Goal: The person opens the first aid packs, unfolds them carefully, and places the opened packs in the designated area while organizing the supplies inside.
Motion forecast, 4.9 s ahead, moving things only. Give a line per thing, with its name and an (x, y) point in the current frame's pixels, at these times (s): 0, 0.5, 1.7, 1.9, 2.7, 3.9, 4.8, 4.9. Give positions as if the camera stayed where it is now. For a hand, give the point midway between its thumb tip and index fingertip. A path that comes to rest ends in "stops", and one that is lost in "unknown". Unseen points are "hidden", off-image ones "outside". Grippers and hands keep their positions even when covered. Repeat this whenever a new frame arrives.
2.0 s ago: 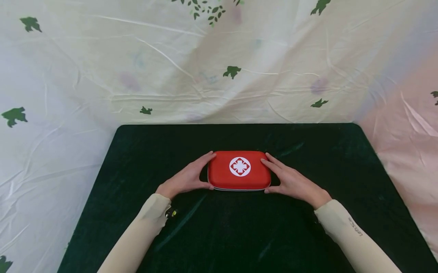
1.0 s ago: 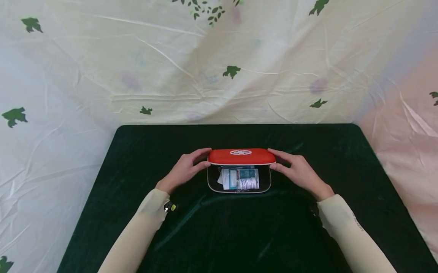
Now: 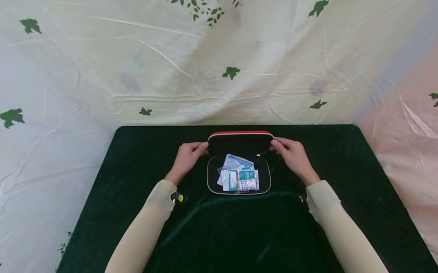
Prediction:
left hand: (209, 144) (208, 144) (209, 145) (209, 145) (209, 149) (205, 135) (210, 130) (209, 130)
right hand: (272, 140) (269, 137) (264, 136) (263, 137) (262, 142) (280, 177) (271, 186) (271, 185)

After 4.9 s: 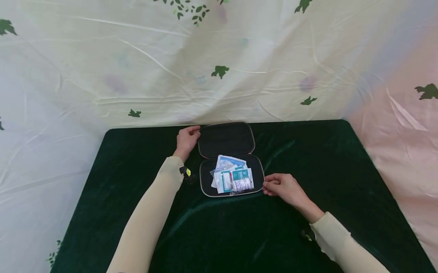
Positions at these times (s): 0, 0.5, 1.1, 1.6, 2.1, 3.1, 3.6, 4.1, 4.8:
red zippered first aid case: (229, 159) (225, 159) (219, 163) (217, 167) stops
left hand: (201, 130) (188, 137) (181, 158) (177, 171) (179, 184) (177, 167) (196, 161) (221, 153) (250, 151)
right hand: (265, 181) (265, 170) (264, 152) (259, 144) (255, 144) (265, 159) (264, 171) (262, 174) (261, 176)

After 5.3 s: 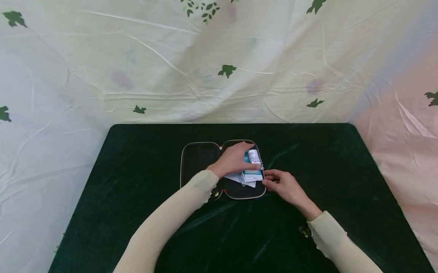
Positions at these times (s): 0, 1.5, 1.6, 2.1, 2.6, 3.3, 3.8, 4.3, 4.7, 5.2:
wrapped white bandage roll: (254, 157) (221, 157) (215, 158) (191, 165) (189, 170) stops
left hand: (257, 155) (223, 157) (217, 159) (194, 165) (191, 170) (190, 171) stops
right hand: (264, 177) (263, 177) (263, 177) (265, 175) (268, 169) (236, 167) (209, 176) (203, 182) (204, 185) (205, 186)

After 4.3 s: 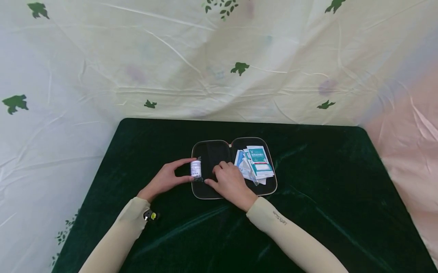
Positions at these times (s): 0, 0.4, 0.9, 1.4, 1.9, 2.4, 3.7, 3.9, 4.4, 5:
wrapped white bandage roll: (196, 169) (196, 169) (196, 169) (202, 164) (204, 158) (205, 158) (208, 155) stops
left hand: (195, 168) (195, 168) (195, 168) (202, 164) (204, 159) (205, 157) (209, 156) stops
right hand: (211, 179) (212, 182) (213, 183) (213, 180) (213, 179) (213, 179) (212, 178) (211, 176) (210, 171) (212, 168)

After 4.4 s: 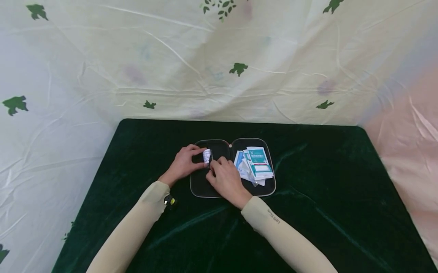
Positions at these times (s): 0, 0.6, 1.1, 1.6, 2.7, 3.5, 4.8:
wrapped white bandage roll: (207, 155) (208, 156) (211, 155) (211, 153) (218, 152) stops
left hand: (207, 156) (208, 155) (209, 154) (207, 153) (210, 153) (204, 154) (224, 171)
right hand: (210, 171) (211, 168) (210, 170) (210, 173) (211, 174) (214, 174) (258, 173)

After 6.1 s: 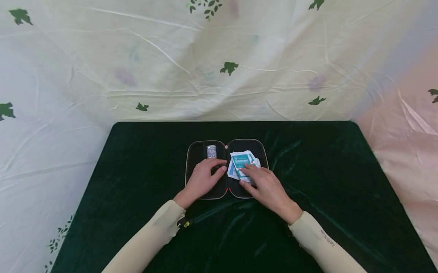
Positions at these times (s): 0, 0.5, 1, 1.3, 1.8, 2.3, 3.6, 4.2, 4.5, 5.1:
teal and white wipe packet: (244, 167) (241, 168) (238, 170) (238, 171) (235, 167) (219, 168) (191, 169) (193, 173) (194, 174) (200, 176)
left hand: (227, 165) (230, 167) (230, 167) (230, 165) (225, 162) (211, 161) (182, 163) (185, 167) (186, 167) (191, 169)

